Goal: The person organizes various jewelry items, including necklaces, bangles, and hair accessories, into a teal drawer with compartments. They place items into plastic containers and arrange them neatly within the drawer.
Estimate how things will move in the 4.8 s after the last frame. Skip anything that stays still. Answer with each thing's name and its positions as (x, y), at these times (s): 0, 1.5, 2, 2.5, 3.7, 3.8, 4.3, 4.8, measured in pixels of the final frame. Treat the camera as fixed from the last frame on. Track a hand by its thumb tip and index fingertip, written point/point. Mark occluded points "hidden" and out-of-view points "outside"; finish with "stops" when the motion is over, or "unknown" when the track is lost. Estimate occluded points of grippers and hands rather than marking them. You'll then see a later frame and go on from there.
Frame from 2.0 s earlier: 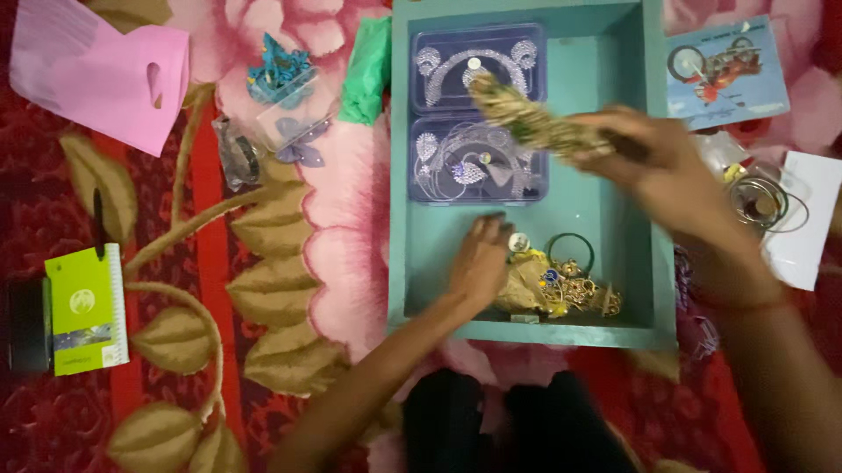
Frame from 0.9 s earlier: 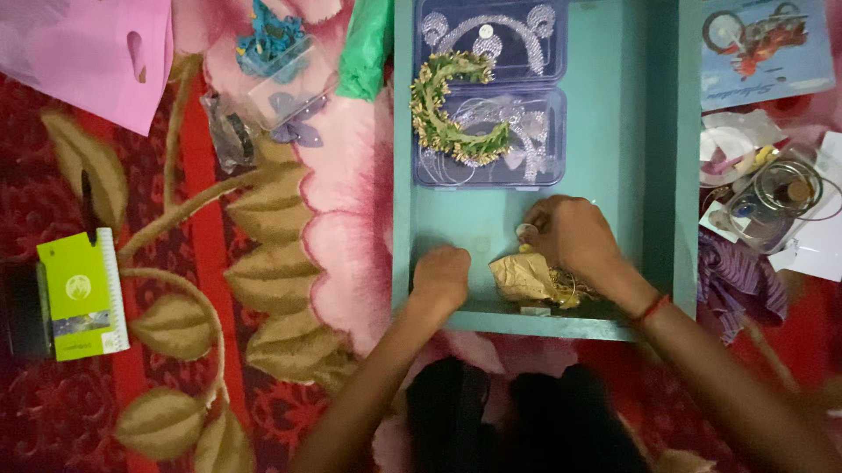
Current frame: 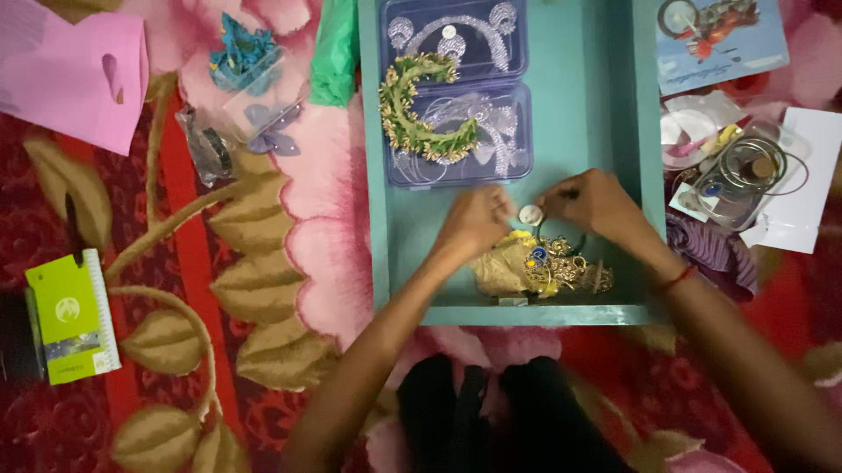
tan paper packet: (501, 268) (517, 215) (522, 207) (506, 164) (433, 242) stops
large clear plastic container: (266, 100) (266, 100) (266, 100) (243, 80) (589, 144) (592, 179) (547, 185) (557, 153)
purple checked cloth: (713, 256) (713, 256) (713, 256) (713, 256) (713, 256) (713, 256) (659, 259) (519, 216)
left hand: (499, 225)/(503, 218) (512, 222)/(512, 219) (501, 210)/(508, 211) (312, 101)/(295, 80) (522, 154)/(556, 141) (535, 142)/(530, 82) (495, 128)/(544, 100) (521, 128)/(551, 80)
right hand: (547, 211)/(548, 204) (542, 210)/(536, 205) (518, 189)/(516, 158) (537, 127)/(544, 137) (600, 170)/(598, 143) (598, 181)/(600, 155) (668, 267)/(661, 221) (552, 239)/(536, 199)

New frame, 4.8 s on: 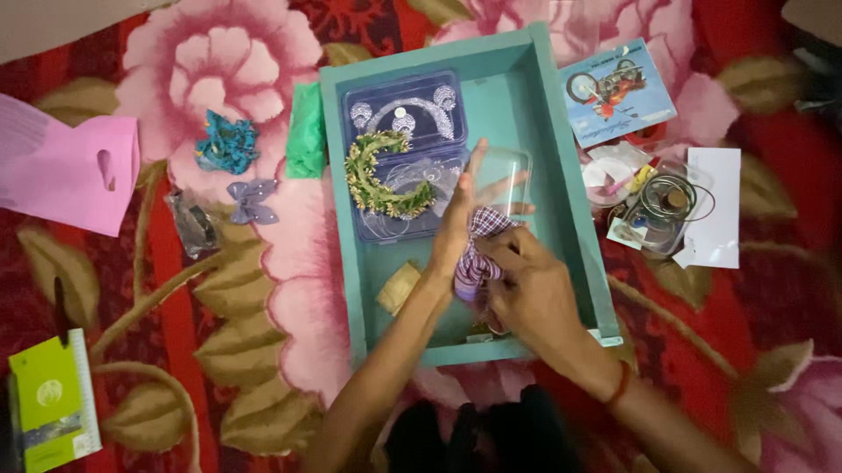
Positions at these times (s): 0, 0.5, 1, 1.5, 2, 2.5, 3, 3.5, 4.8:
large clear plastic container: (495, 200) (439, 176) (472, 187) (467, 182) (502, 112) (503, 106) (500, 114) (441, 137) (525, 179)
purple checked cloth: (482, 260) (454, 244) (483, 187) (533, 268) (533, 268) (533, 268) (533, 268) (547, 237) (565, 159)
left hand: (462, 183)/(485, 147) (435, 175)/(424, 120) (456, 210)/(442, 159) (427, 155)/(433, 130) (491, 167)/(494, 143) (488, 157)/(487, 156) (499, 178)/(496, 171) (422, 177)/(430, 155) (498, 173)/(496, 135)
right hand: (506, 272)/(486, 239) (477, 246)/(457, 215) (486, 204)/(476, 177) (507, 205)/(515, 183) (527, 116)/(534, 105) (585, 63)/(578, 45) (602, 37)/(593, 33) (494, 219)/(476, 200) (513, 212)/(512, 182)

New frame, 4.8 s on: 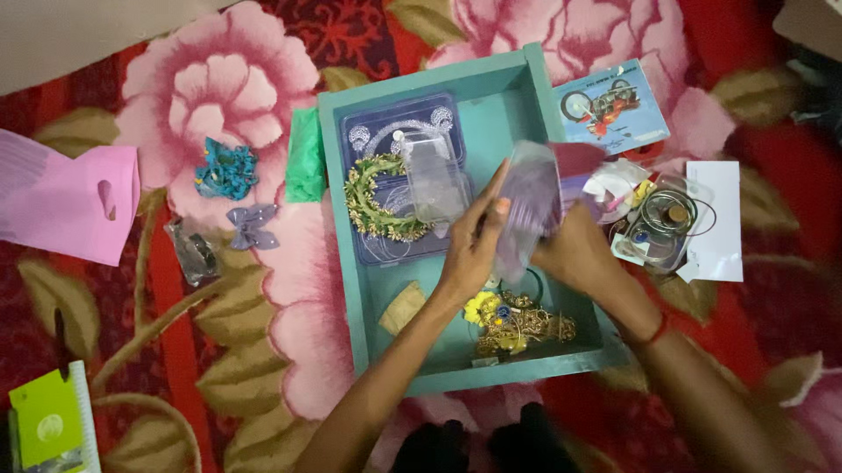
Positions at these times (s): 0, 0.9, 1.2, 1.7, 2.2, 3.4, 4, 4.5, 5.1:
large clear plastic container: (529, 208) (504, 146) (512, 121) stops
small clear plastic container: (434, 175) (434, 175) (438, 173) (442, 179) (518, 220) (526, 204) stops
purple checked cloth: (566, 184) (665, 249) stops
dark green bangle: (521, 286) (521, 286) (521, 286) (521, 286) (521, 286) (521, 286) (526, 278) (534, 223) (527, 224)
left hand: (502, 202)/(499, 163) (459, 178)/(466, 158) (444, 205)/(421, 169) (426, 196)/(408, 155) (523, 258)/(479, 220) (491, 265)/(491, 231) (488, 303)/(494, 290) (489, 270)/(496, 260) (505, 286)/(500, 283)
right hand: (517, 239)/(516, 209) (522, 221)/(506, 209) (529, 166)/(516, 161) (511, 180)/(513, 154) (536, 243)/(548, 234) (538, 257)/(536, 250) (525, 305)/(522, 292) (545, 243)/(531, 236) (528, 293)/(521, 290)

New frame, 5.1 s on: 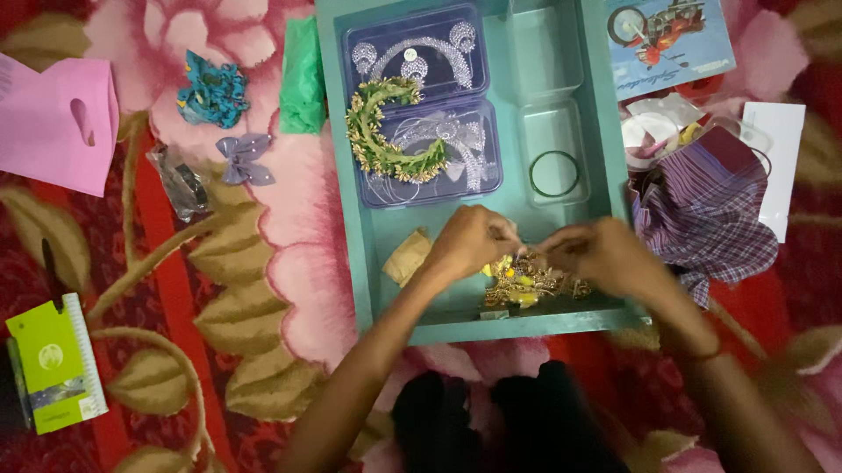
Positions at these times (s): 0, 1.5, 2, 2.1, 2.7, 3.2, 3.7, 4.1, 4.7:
purple checked cloth: (704, 208) outside outside stops
clear tape roll: (647, 138) (647, 138) (635, 141) (636, 160) (664, 260) stops
clear plastic box of trinkets: hidden (800, 172) (800, 172) (800, 172) (800, 172) outside outside stops
bunch of thin green bangles: hidden (746, 166) (746, 166) (746, 166) (746, 166) (813, 181) (811, 193) stops
left hand: (519, 249)/(514, 244) (607, 219)/(621, 208) (606, 229)/(629, 222) (605, 228)/(627, 222) (622, 223)/(640, 206) (622, 233)/(625, 220) (658, 262)/(649, 229) (660, 219)/(672, 203) (652, 235)/(643, 194)
right hand: (546, 259)/(537, 253) outside (638, 172)/(638, 151) (643, 173)/(645, 157) (688, 253)/(682, 261) (781, 236)/(783, 233) (790, 182)/(814, 171) (840, 172)/outside (732, 208)/(733, 200)

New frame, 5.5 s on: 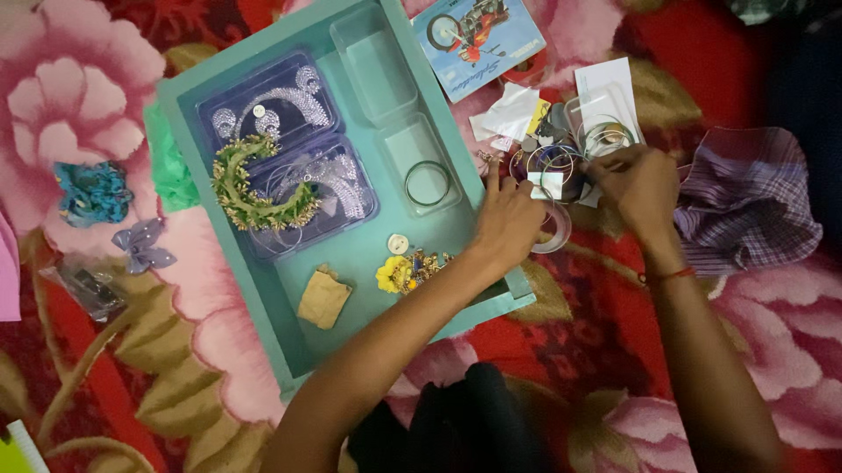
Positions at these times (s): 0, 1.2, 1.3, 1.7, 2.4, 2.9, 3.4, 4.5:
stack of blue and gold bangles: (542, 164) (491, 162) (490, 163) (510, 156) (483, 162) (541, 199) (520, 176) (519, 187)
small passport photo: (546, 185) (546, 185) (546, 185) (546, 185) (546, 185) hidden hidden (575, 201)
left hand: (546, 241)/(531, 219) (499, 152)/(509, 145) (493, 157)/(504, 148) (527, 151)/(533, 153) (496, 149)/(506, 147) (545, 181)/(549, 187) (521, 152)/(536, 155) (516, 154)/(536, 167)
right hand: (585, 167)/(600, 161) (555, 169)/(555, 154) (570, 160)/(572, 145) (537, 178)/(539, 159) (541, 185)/(553, 176) (549, 225)/(556, 213) (539, 215)/(545, 204) (583, 232)/(581, 217)

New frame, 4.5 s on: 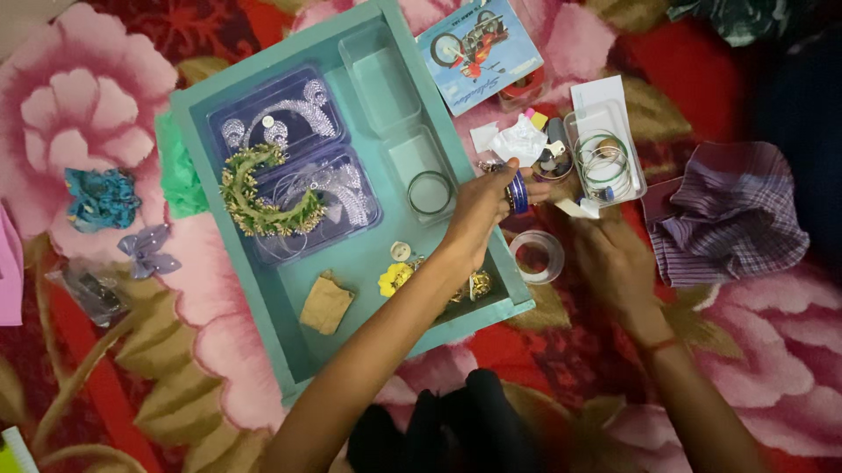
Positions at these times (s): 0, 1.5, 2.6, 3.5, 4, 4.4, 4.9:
stack of blue and gold bangles: (516, 192) (495, 186) (496, 185) (505, 200) (510, 205) (515, 208) (517, 206)
bunch of thin green bangles: (603, 159) (603, 159) (603, 159) (603, 159) (603, 159) (604, 158) (621, 158)
small passport photo: (570, 208) hidden (584, 227) stops
left hand: (513, 162)/(531, 176) (510, 187)/(516, 173) (508, 181)/(514, 172) (518, 191)/(523, 183) (529, 198)/(531, 200) (534, 204)/(537, 200) (533, 203)/(536, 200)
right hand: (579, 238)/(576, 223) (542, 187)/(542, 176) (547, 160)/(549, 153) (580, 194)/(583, 195) (607, 173)/(613, 159) (610, 155)/(615, 138) (626, 169)/(645, 155)

